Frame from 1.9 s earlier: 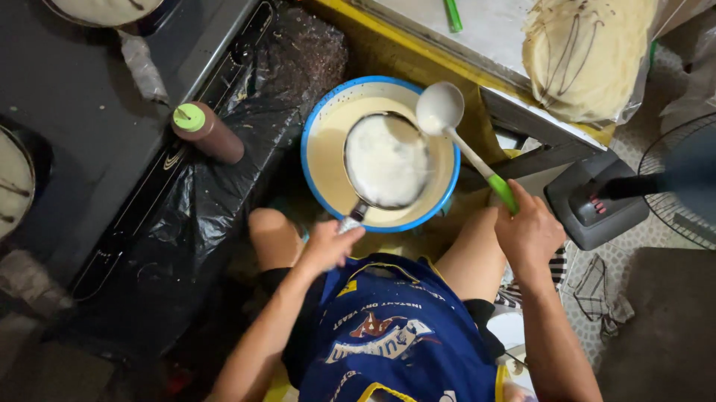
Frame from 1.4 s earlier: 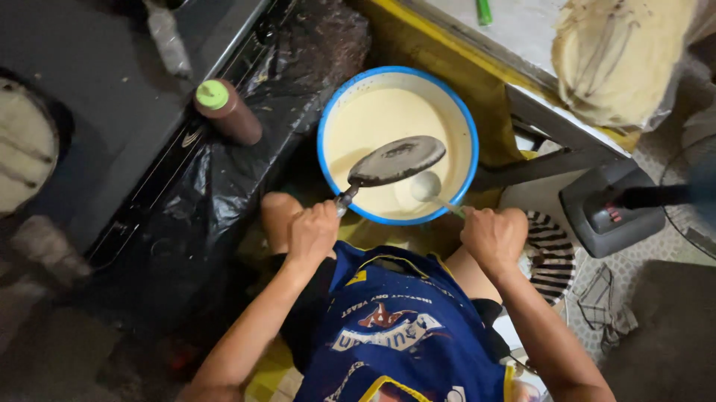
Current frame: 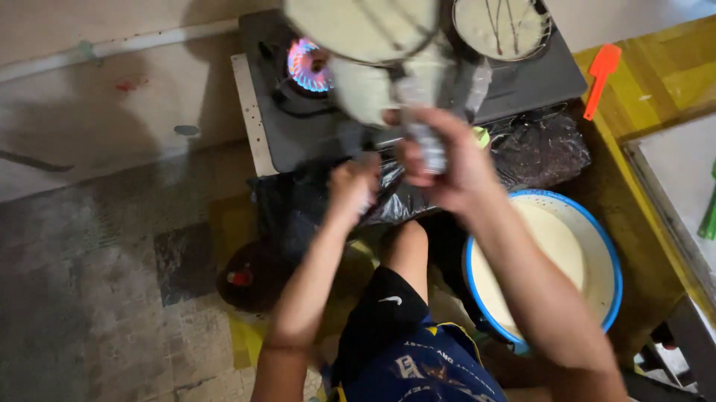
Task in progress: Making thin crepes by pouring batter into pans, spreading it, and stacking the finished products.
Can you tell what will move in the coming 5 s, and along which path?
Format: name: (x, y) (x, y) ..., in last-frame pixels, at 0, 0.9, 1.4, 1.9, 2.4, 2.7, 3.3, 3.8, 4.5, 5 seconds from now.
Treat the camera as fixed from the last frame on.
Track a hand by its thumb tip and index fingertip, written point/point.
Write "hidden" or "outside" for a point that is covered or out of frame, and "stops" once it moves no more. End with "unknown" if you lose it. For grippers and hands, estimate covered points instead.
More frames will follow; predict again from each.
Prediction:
small frying pan with wrapped handle: (386, 84) hidden hidden hidden (314, 81) stops
small frying pan with wrapped handle: (362, 17) outside outside (452, 144) (280, 176) (489, 242) (572, 317) (415, 174) (512, 253) (533, 260)
ladle with green handle: hidden (596, 384) (596, 384) (596, 384) (596, 384) (596, 384) (596, 384) (596, 384) (538, 350) (628, 349)
chocolate squeeze bottle with green cap: (482, 141) (482, 141) (482, 141) (483, 153) (484, 165) (650, 303) (660, 370) (578, 245) (467, 168) (467, 168)
thin crepe with chocolate lines: (362, 17) hidden hidden outside stops
left hand: (377, 166)/(375, 175) (357, 236)/(344, 224) (428, 267)/(411, 253) (478, 320)/(477, 293) (325, 296)/(323, 299) (455, 327)/(440, 333) (510, 361)/(489, 364) (421, 304)/(418, 295) (467, 308)/(447, 308) (482, 297)/(457, 286)
right hand: (422, 109)/(394, 118) outside outside (505, 308)/(499, 289) (459, 175)/(484, 165) (616, 298)/(638, 288) (630, 384)/(663, 385) (556, 251)/(577, 226) (567, 362)/(567, 367) outside

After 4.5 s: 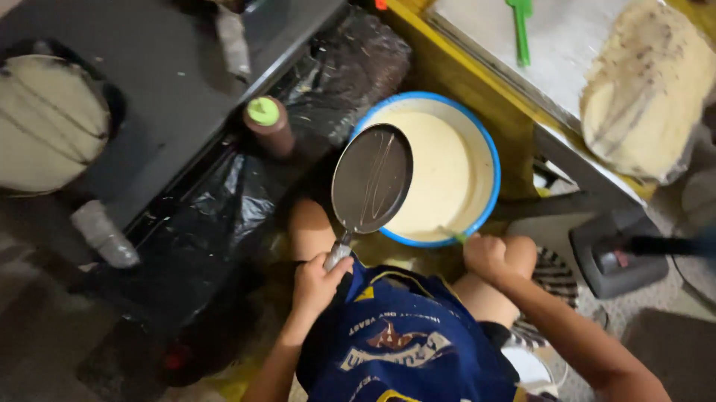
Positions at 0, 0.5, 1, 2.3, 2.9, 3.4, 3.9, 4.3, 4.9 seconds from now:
small frying pan with wrapped handle: (373, 179) (405, 176) (410, 165) (435, 194) (476, 194) (438, 182) (440, 194) (384, 161) outside
ladle with green handle: (455, 236) (505, 197) (456, 183) (472, 195) (522, 185) (486, 222) (463, 245) (458, 252) (458, 252)
left hand: (348, 258)/(336, 267) (361, 238)/(339, 240) (367, 211)/(359, 224) (403, 231)/(387, 239) (415, 260)/(402, 264) (370, 240)/(358, 227) (371, 240)/(362, 228) (371, 234)/(357, 244) (299, 50)/(308, 71)
right hand: (471, 235)/(474, 239) (568, 226)/(563, 222) (521, 235)/(518, 209) (519, 250)/(521, 227) (562, 260)/(570, 233) (517, 257)/(519, 243) (482, 261)/(479, 253) (367, 134)/(369, 150) outside

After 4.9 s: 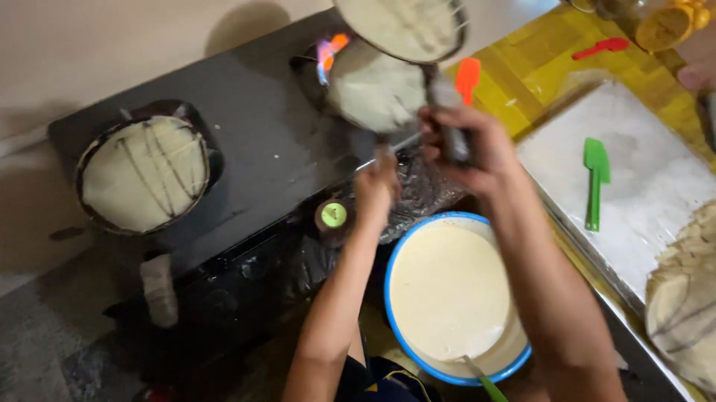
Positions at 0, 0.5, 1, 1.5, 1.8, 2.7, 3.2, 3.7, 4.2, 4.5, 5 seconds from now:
small frying pan with wrapped handle: (377, 86) (330, 70) (340, 73) stops
small frying pan with wrapped handle: (401, 20) (676, 243) outside outside outside outside outside outside (304, 191) (218, 250) (427, 311)
chocolate squeeze bottle with green cap: (333, 221) (333, 221) (333, 221) (333, 221) (333, 221) (333, 221) (333, 221) (333, 221) (332, 217) (331, 215) (462, 305)
thin crepe with chocolate lines: (401, 20) (676, 243) hidden hidden hidden hidden hidden outside hidden hidden hidden
left hand: (389, 162)/(389, 177) (337, 130)/(347, 139) (351, 251)/(394, 280) (524, 157)/(504, 136) (491, 167)/(488, 156) (517, 175)/(511, 162) (516, 219)/(513, 189) (465, 298)/(457, 269) (365, 325)/(350, 316) (267, 371)/(259, 386) (384, 395)/outside
right hand: (442, 121)/(429, 116) (684, 346)/(662, 340) outside outside (711, 324)/outside outside outside outside (387, 268)/(386, 276) (311, 232)/(342, 198) (464, 339)/(478, 304)

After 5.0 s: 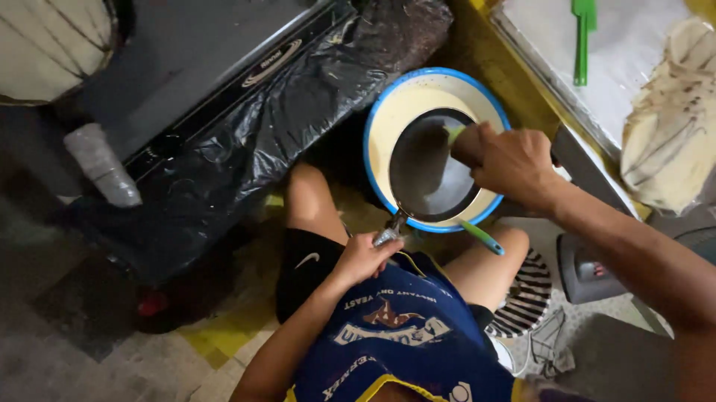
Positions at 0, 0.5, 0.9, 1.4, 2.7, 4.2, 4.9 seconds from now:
small frying pan with wrapped handle: (436, 164) (430, 134) (82, 105) (446, 138) (441, 103) (532, 163) (506, 159)
ladle with green handle: (475, 231) (475, 231) (477, 223) (478, 214) (538, 123) (570, 164) (496, 204)
chocolate squeeze bottle with green cap: (475, 148) (502, 172) (317, 75) (316, 64) stops
left hand: (401, 244)/(386, 259) (391, 231)/(385, 240) (266, 252)/(267, 252) (398, 223)/(377, 234) (393, 159)/(387, 182) (453, 222)/(436, 231) (408, 187)/(398, 178)
right hand: (475, 182)/(487, 149) (502, 195)/(521, 162) (306, 106)/(326, 56) (495, 224)/(495, 224) (568, 186)/(579, 157) (580, 239)/(594, 214) (518, 230)/(515, 229)

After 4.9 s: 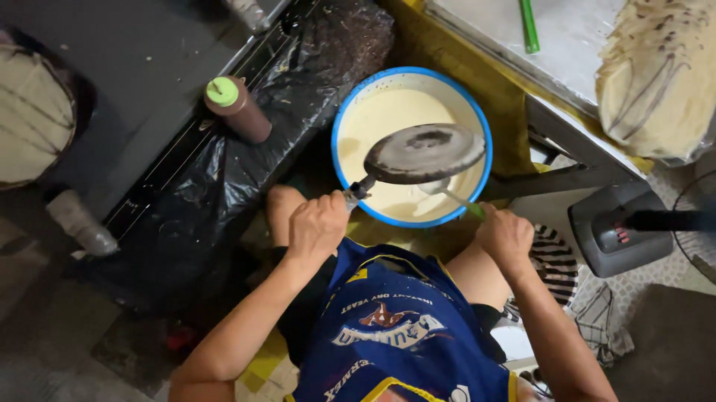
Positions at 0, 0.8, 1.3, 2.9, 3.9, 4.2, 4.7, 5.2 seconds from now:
small frying pan with wrapped handle: (25, 114) (25, 114) outside outside (238, 191) (369, 178) (413, 177) (111, 207)
small frying pan with wrapped handle: (425, 154) (358, 144) (164, 73) hidden (32, 138) stops
ladle with green handle: (456, 198) hidden hidden (446, 237) (446, 237) (446, 237) (446, 237) (446, 225)
chocolate squeeze bottle with green cap: (238, 108) (238, 108) (238, 108) (238, 108) (288, 106) (396, 189) (464, 221) (256, 135)
thin crepe with chocolate lines: (25, 114) (25, 114) outside outside stops
left hand: (346, 204)/(334, 197) (328, 210)/(326, 226) (206, 194)/(208, 205) (177, 189)/(188, 180) (259, 299)/(254, 300) (333, 261)/(324, 275) (364, 254)/(353, 271) (224, 307)/(220, 307)
right hand: (486, 219)/(486, 217) (256, 232)/(270, 217) outside (702, 53)/outside (272, 133)/(286, 91) (402, 210)/(403, 167) (465, 237)/(474, 205) (256, 160)/(258, 116)

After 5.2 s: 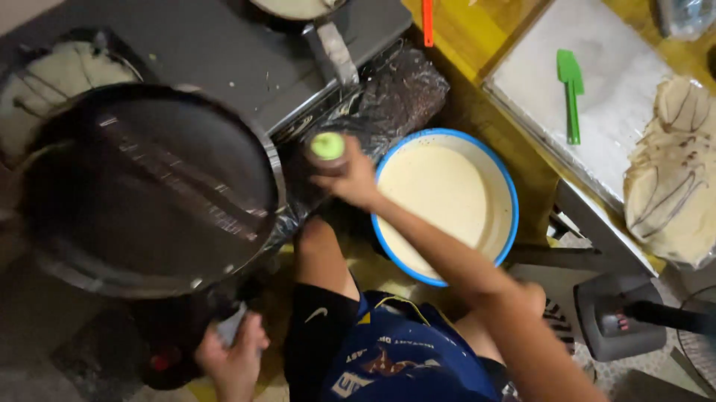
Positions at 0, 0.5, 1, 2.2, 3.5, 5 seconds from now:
small frying pan with wrapped handle: (151, 188) (387, 197) (434, 205) (433, 177) (466, 211) (425, 76)
small frying pan with wrapped handle: (296, 7) (296, 7) (296, 7) (296, 7) (296, 7) outside
ladle with green handle: (470, 280) (465, 270) (525, 241) (504, 215) (542, 234) (479, 257)
chocolate squeeze bottle with green cap: (328, 156) (301, 129) stops
left hand: (254, 320)/(248, 318) (360, 301)/(346, 305) (389, 260)/(365, 263) (408, 256)/(407, 269) (414, 267)/(394, 268) (386, 172)/(387, 181)
right hand: (321, 180)/(334, 140) (475, 274)/(481, 274) (580, 274)/(573, 271) (574, 282)/(562, 254) (570, 304)/(580, 281) outside/(319, 5)

